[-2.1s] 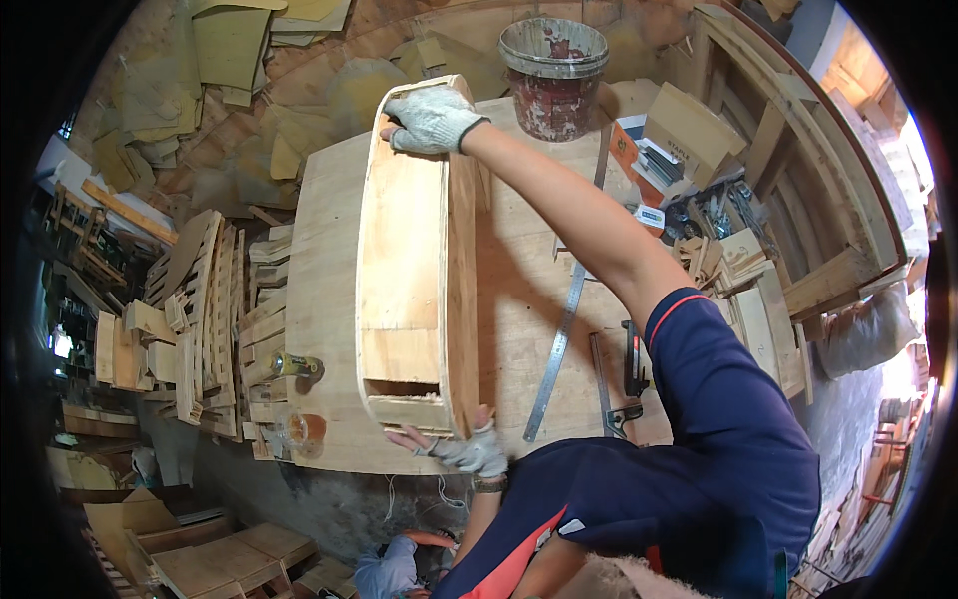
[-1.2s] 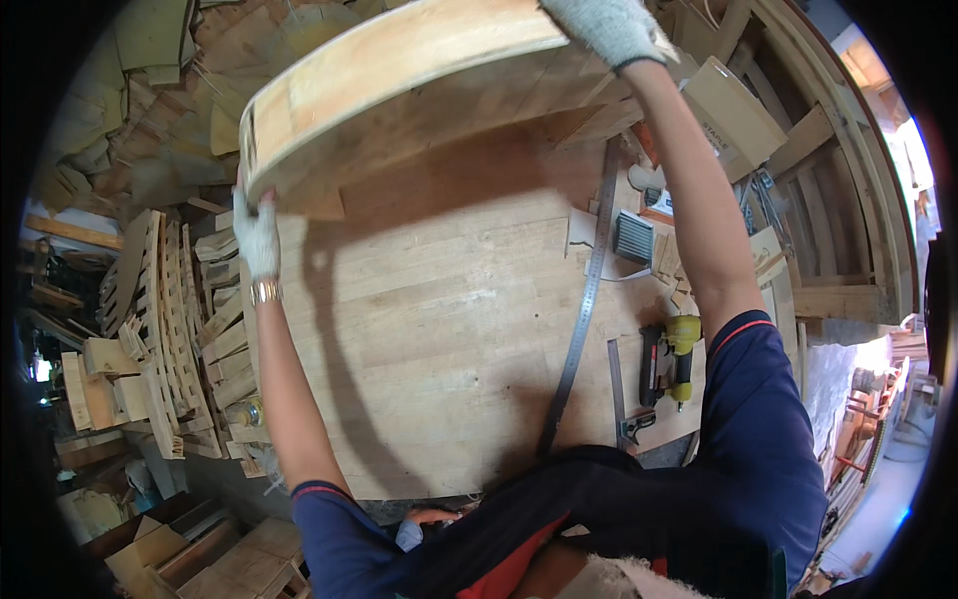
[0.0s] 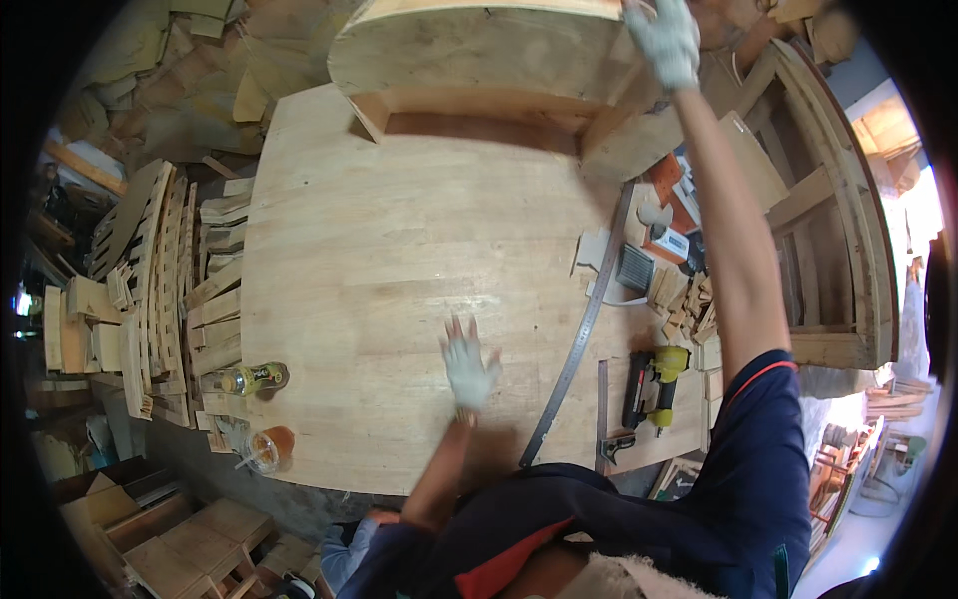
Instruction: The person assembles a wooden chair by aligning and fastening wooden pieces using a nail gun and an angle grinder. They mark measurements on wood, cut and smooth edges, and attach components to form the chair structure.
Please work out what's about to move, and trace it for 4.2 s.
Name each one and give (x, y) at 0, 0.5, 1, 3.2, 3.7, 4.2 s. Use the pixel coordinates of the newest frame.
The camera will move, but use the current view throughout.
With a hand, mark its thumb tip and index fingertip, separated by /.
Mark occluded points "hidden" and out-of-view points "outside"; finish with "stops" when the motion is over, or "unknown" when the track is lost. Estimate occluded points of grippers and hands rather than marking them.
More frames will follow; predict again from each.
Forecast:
curved wooden chair frame: (494, 72) (512, 83) (512, 83) hidden hidden hidden
left hand: (495, 346)/(464, 316) (500, 418)/(484, 390) (498, 416)/(481, 387) (668, 579)/(665, 571) outside/(660, 597) outside
right hand: outside/(643, 0) (541, 416)/(544, 413) (571, 447)/(577, 446) unknown

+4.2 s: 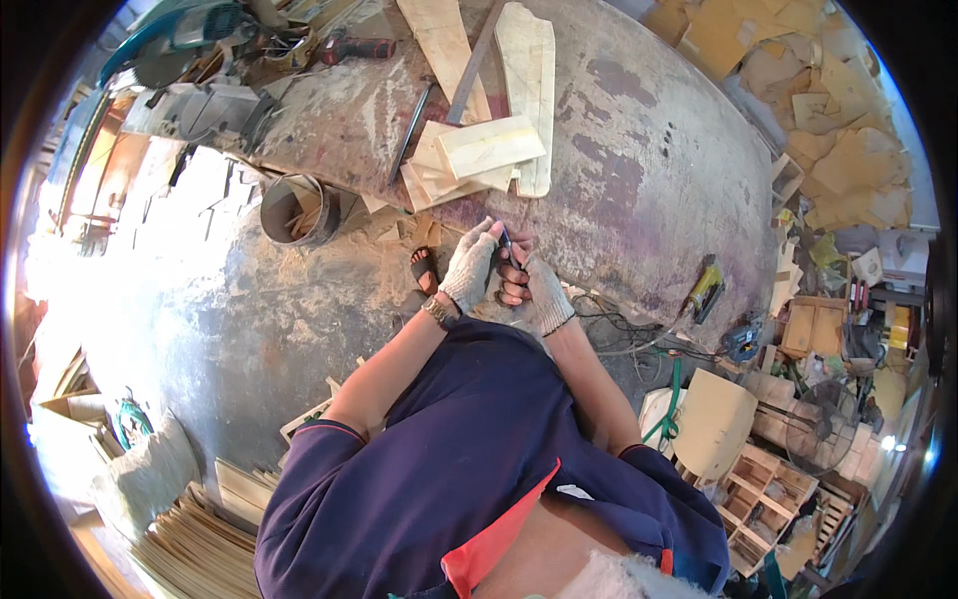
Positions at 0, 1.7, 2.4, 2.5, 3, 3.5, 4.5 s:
blue marker pen: (509, 249) (511, 172) (514, 170) (513, 170) (517, 165) (532, 162) (528, 164)
left hand: (497, 224)/(510, 233) (460, 152)/(448, 142) stops
right hand: (515, 244)/(504, 258) (490, 169)/(495, 170) (495, 166)/(499, 167) (495, 165)/(499, 166) (493, 160)/(497, 160) (511, 158)/(513, 156) (508, 161)/(512, 159)

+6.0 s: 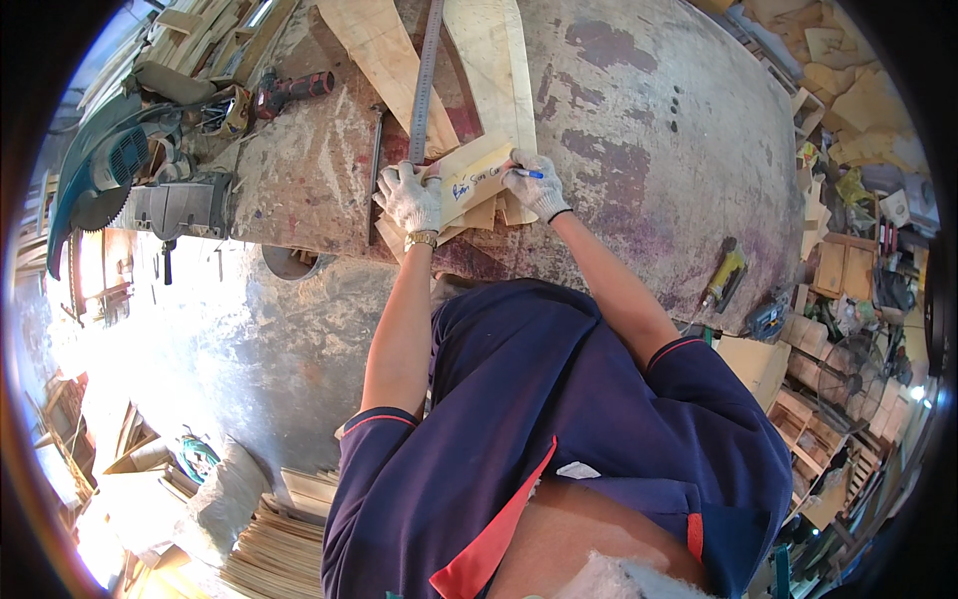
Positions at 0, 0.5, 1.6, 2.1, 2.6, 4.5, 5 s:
blue marker pen: (525, 172) (528, 173) (548, 199) (533, 169) (532, 169) hidden hidden
small plywood board with handwriting: (473, 172) (473, 173) (471, 169) (464, 173) (462, 175) (476, 178) (451, 190)
stack of small plywood pieces: (442, 213) (442, 213) (442, 213) (442, 213) (442, 213) (442, 213) (432, 239)
left hand: (431, 179)/(416, 171) (431, 178)/(416, 171) (453, 175)/(463, 172) (437, 203)/(444, 200) (434, 205)/(444, 204) (485, 204)/(470, 155) (451, 216)/(427, 168)
right hand: (506, 173)/(510, 169) (512, 171)/(513, 168) (522, 192)/(519, 186) (516, 170)/(515, 167) (515, 168)/(517, 166) unknown

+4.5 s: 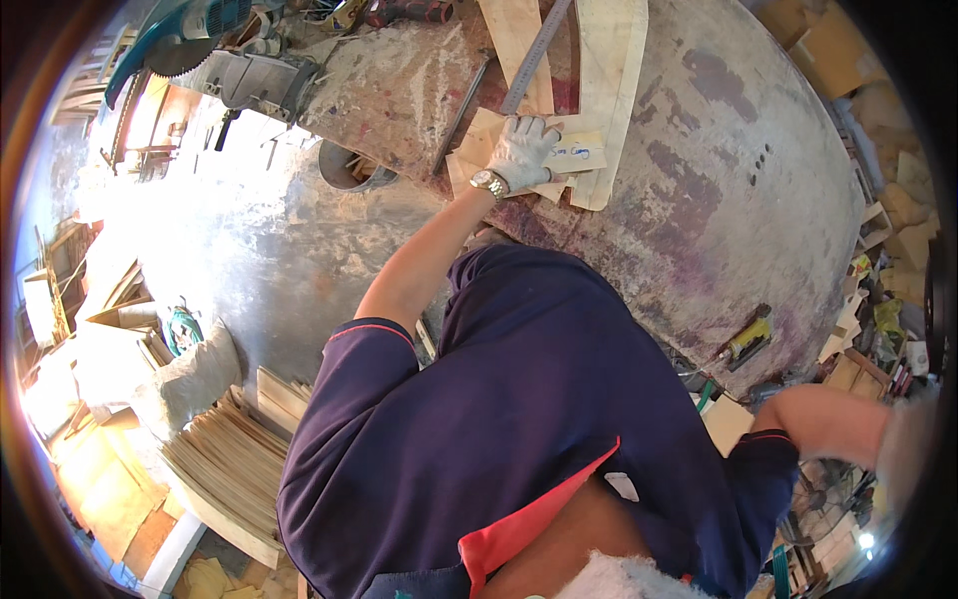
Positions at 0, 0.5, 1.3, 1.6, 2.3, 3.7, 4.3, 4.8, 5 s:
small plywood board with handwriting: (557, 151) (529, 153) (550, 206) (630, 253) (619, 247) (616, 260) (614, 260) (605, 273) (598, 267)
stack of small plywood pieces: (486, 162) (501, 185) (573, 186) (689, 254) (672, 255) (660, 258) (647, 253) (655, 228) (688, 230)
left hand: (557, 179)/(559, 128) (519, 178)/(513, 126) (530, 221)/(519, 176) (611, 249)/(635, 227) (575, 242)/(595, 212) (590, 261)/(597, 214) (573, 254)/(576, 215) (546, 263)/(558, 256) (539, 259)/(550, 244)

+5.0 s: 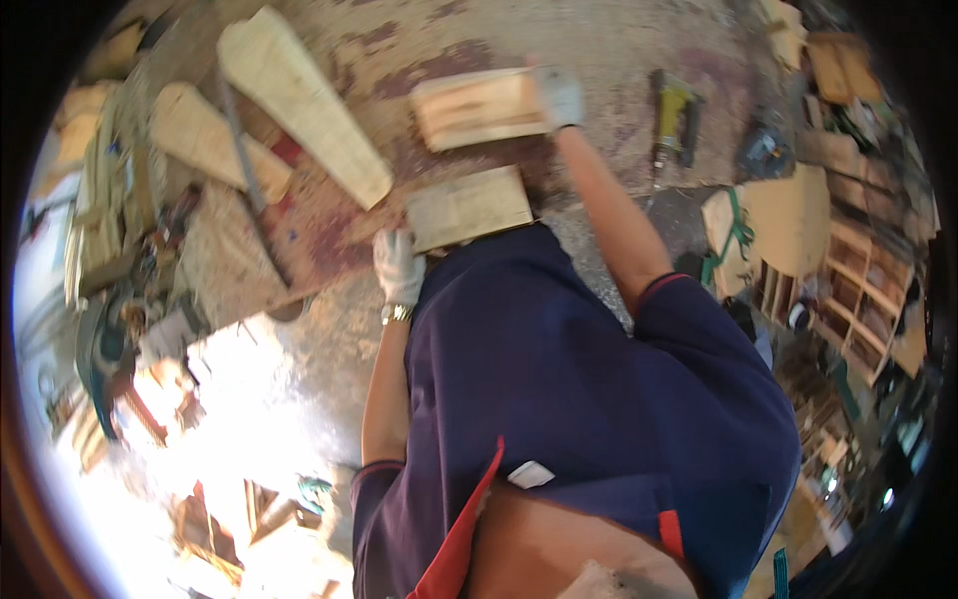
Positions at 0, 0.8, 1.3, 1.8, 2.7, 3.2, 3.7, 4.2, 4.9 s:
small plywood board with handwriting: (467, 208) (459, 196) (408, 246) (417, 260) (439, 196) (418, 184) (419, 191) (436, 203) (465, 200)
stack of small plywood pieces: (479, 108) (496, 99) stops
left hand: (416, 254)/(408, 238) (426, 288)/(416, 277) (422, 258)/(413, 249) (410, 259)/(398, 256) (478, 189)/(471, 176) (444, 170)/(429, 159) (442, 180)/(429, 175) (447, 199)/(439, 190) (685, 41)/(660, 17)
right hand: (523, 64)/(536, 82) (509, 226)/(487, 165) (440, 297)/(460, 229) (481, 299)/(491, 279) (620, 319)/(623, 307) (665, 326)/(667, 318) (664, 314)/(670, 304) (704, 268)/(707, 259) (789, 134)/(792, 126)

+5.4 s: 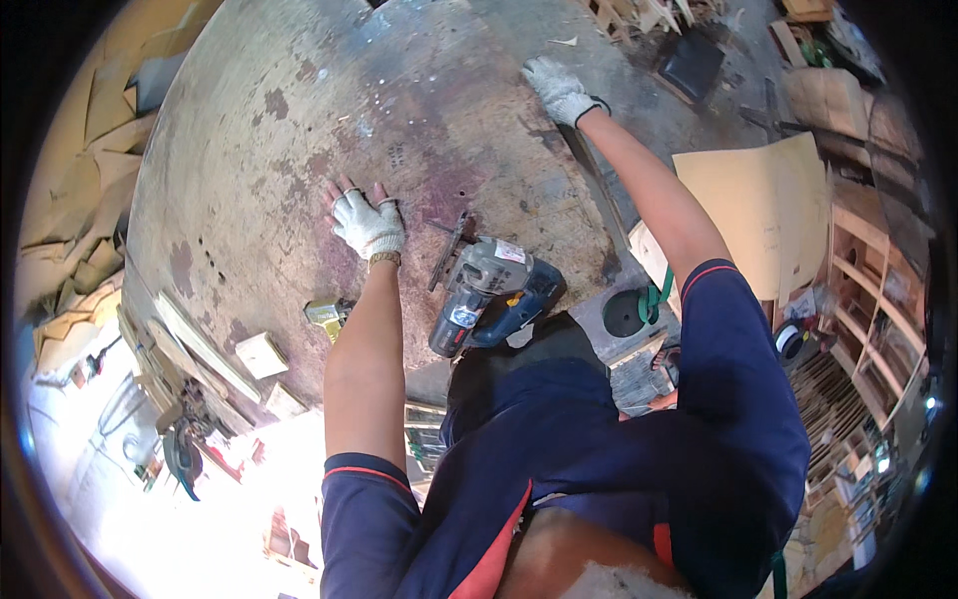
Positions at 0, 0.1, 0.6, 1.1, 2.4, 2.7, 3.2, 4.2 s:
blue angle grinder with sanding pad: hidden hidden (673, 122) (570, 418) (417, 519) (412, 511) (388, 504) (397, 522)
left hand: (379, 186)/(339, 176) (381, 186)/(339, 176) (381, 178)/(341, 169) (356, 204)/(350, 174) (435, 504)/(445, 491) (431, 485)/(442, 473) (413, 482)/(421, 473) (422, 513)/(431, 502)
right hand: (536, 93)/(523, 69) (526, 88)/(525, 71) (667, 175)/(692, 170) (522, 433)/(554, 424) (430, 536)/(455, 534) (424, 541)/(448, 539) (401, 533)/(406, 529) (417, 539)/(429, 535)

